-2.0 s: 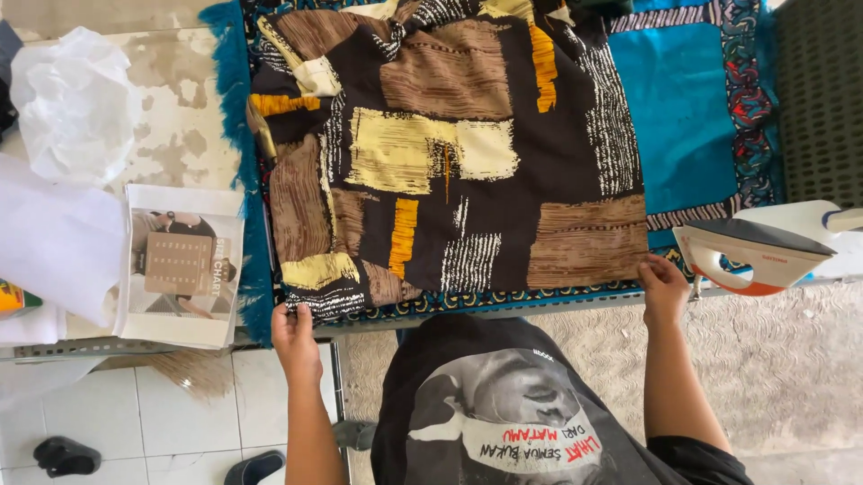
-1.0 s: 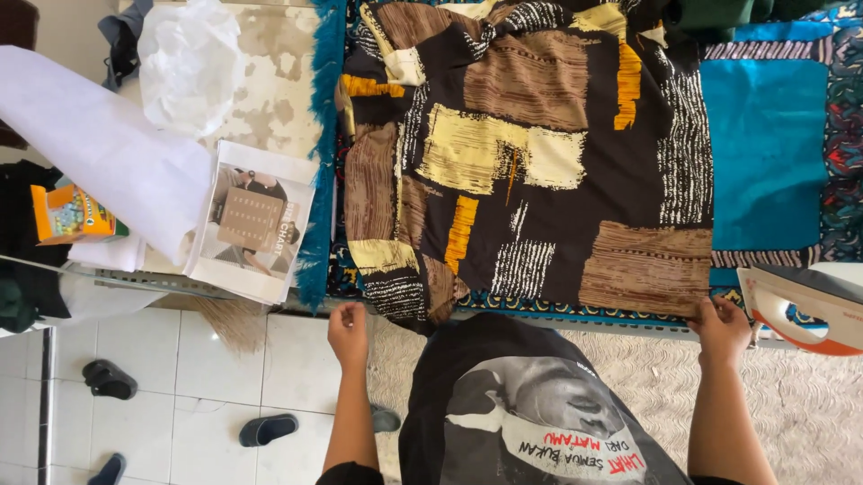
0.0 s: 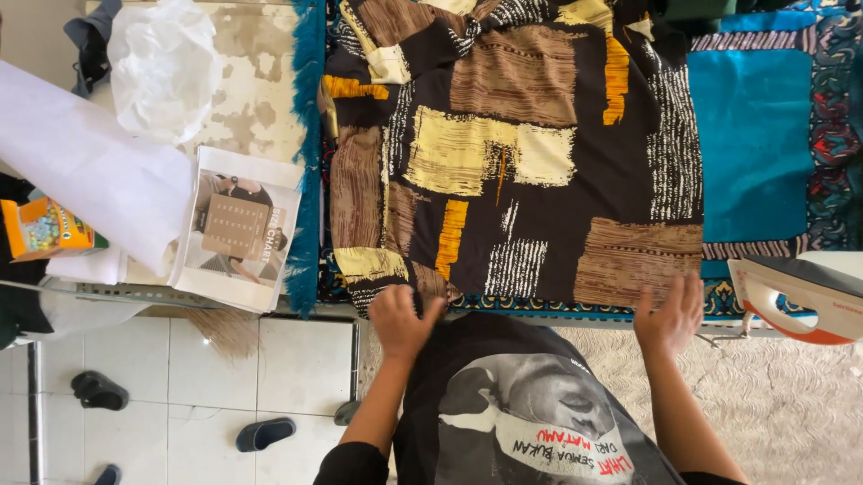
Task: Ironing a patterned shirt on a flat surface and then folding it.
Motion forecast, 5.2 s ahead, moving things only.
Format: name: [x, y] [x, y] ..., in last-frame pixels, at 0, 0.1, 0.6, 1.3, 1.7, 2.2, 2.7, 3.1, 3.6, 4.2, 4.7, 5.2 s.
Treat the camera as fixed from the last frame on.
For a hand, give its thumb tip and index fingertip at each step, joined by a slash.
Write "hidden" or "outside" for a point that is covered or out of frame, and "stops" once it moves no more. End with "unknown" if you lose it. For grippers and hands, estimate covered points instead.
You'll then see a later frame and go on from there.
left hand: [436, 301]/[406, 292] [461, 316]/[434, 297] [416, 319]/[419, 311] [427, 321]/[436, 320] [432, 318]/[439, 313] [460, 331]/[446, 329] [458, 311]/[446, 302] [448, 321]/[451, 316] [429, 322]/[439, 304] [460, 302]/[453, 281] [430, 303]/[447, 284] [468, 300]/[456, 274]
right hand: [652, 290]/[676, 272] [619, 288]/[644, 263] [605, 289]/[633, 260] [602, 286]/[629, 258] [601, 286]/[629, 258] [602, 286]/[629, 258] [601, 284]/[628, 256] [600, 286]/[627, 258] [618, 284]/[648, 259] [679, 302]/[701, 300] [698, 296]/[707, 297] [685, 295]/[695, 295]

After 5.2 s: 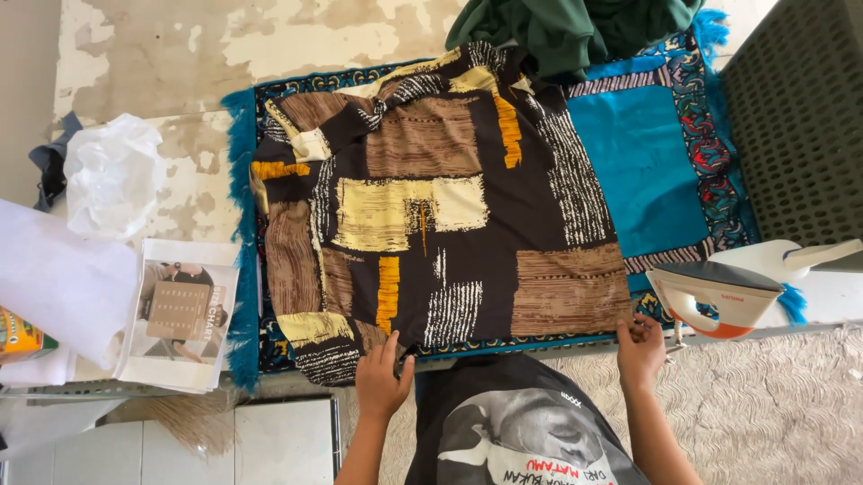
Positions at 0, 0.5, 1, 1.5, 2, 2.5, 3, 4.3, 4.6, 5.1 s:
left hand: [410, 355]/[397, 331] [511, 238]/[516, 226] [583, 171]/[572, 164] [576, 165]/[582, 162] [578, 163]/[575, 165] [598, 175]/[592, 139] [571, 146]/[568, 146] [581, 162]/[588, 165] [581, 149]/[590, 155] [488, 211]/[478, 196]
right hand: [623, 321]/[634, 319] [614, 331]/[610, 316] [610, 332]/[602, 321] [615, 326]/[617, 325] [614, 327]/[614, 324] [613, 327]/[615, 328] [620, 329]/[610, 339] [618, 326]/[621, 337] [626, 326]/[625, 335] [631, 324]/[631, 330]

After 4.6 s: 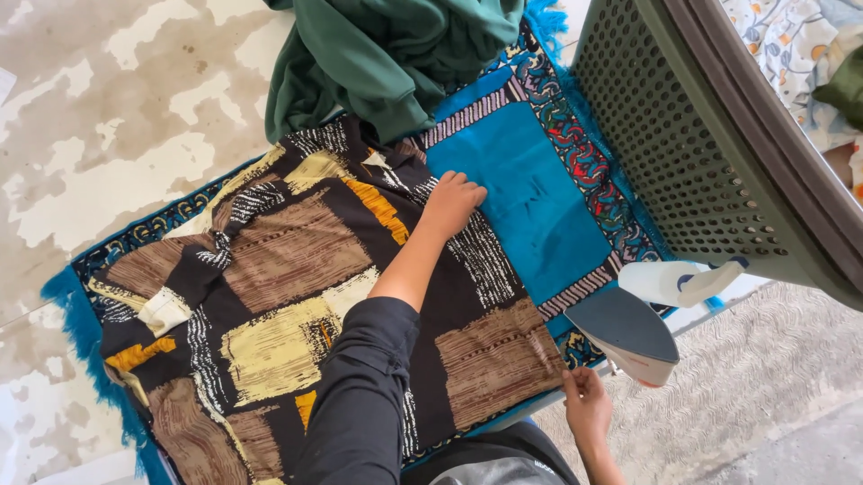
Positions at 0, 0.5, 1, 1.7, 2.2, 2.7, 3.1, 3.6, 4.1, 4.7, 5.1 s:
left hand: [460, 201]/[470, 209] [379, 333]/[364, 317] outside outside outside [194, 480]/outside outside [222, 420]/[199, 405] [207, 414]/[180, 408] [233, 427]/[209, 412] [237, 430]/[205, 418]
right hand: [565, 373]/[567, 379] [570, 366]/[572, 369] [569, 356]/[574, 357] [569, 356]/[573, 355] [579, 356]/[584, 356] [503, 358]/[518, 320] [508, 354]/[518, 319] [451, 245]/[452, 216] [476, 207]/[491, 181] [458, 313]/[467, 276] [460, 335]/[468, 295]

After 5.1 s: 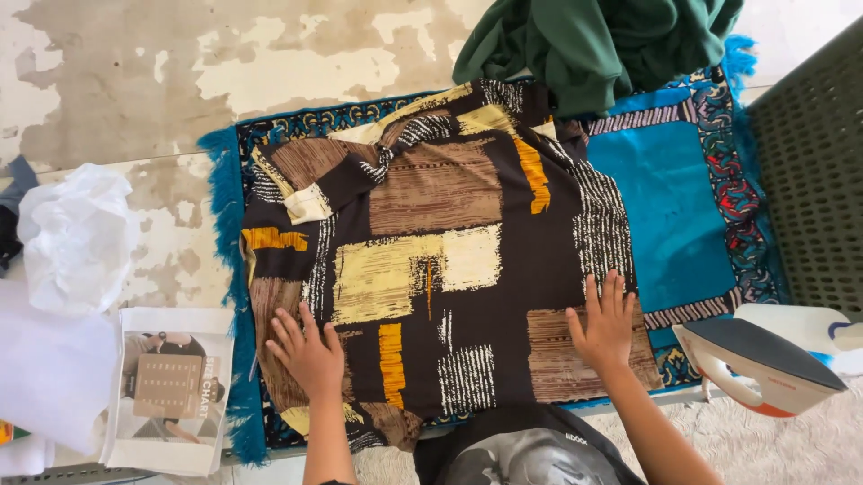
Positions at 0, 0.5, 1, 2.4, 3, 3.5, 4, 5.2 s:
left hand: [331, 325]/[306, 303] [403, 375]/[376, 349] [385, 305]/[364, 281] [377, 297]/[354, 270] [379, 296]/[356, 271] [360, 356]/[335, 334] [323, 330]/[310, 304] [412, 439]/[404, 404]
right hand: [567, 312]/[589, 277] [600, 361]/[626, 330] [571, 290]/[592, 259] [608, 128]/[619, 111] [598, 290]/[623, 263] [584, 339]/[606, 304] [590, 348]/[611, 313] [596, 385]/[613, 349]

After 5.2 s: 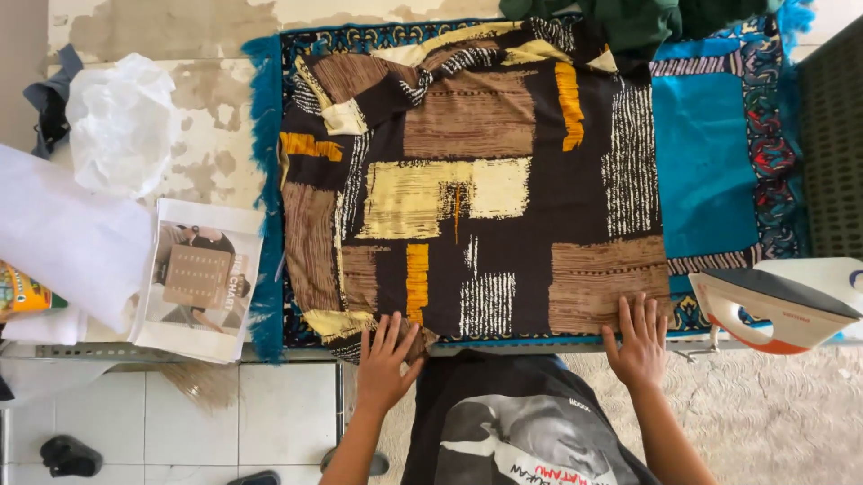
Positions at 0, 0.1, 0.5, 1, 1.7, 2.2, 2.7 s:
white spray bottle: [817, 279] [817, 279] [817, 279] [817, 279] outside [797, 455] [693, 387]
left hand: [421, 360]/[418, 325] [407, 373]/[409, 341] [388, 355]/[398, 355] [418, 403]/[414, 379] [392, 400]/[397, 405] [406, 362]/[380, 355] [512, 349]/[500, 313]
right hand: [605, 331]/[626, 300] [607, 335]/[627, 303] [637, 362]/[649, 341] [855, 336]/outside [855, 323]/outside [787, 447]/[782, 410] [662, 388]/[663, 371]

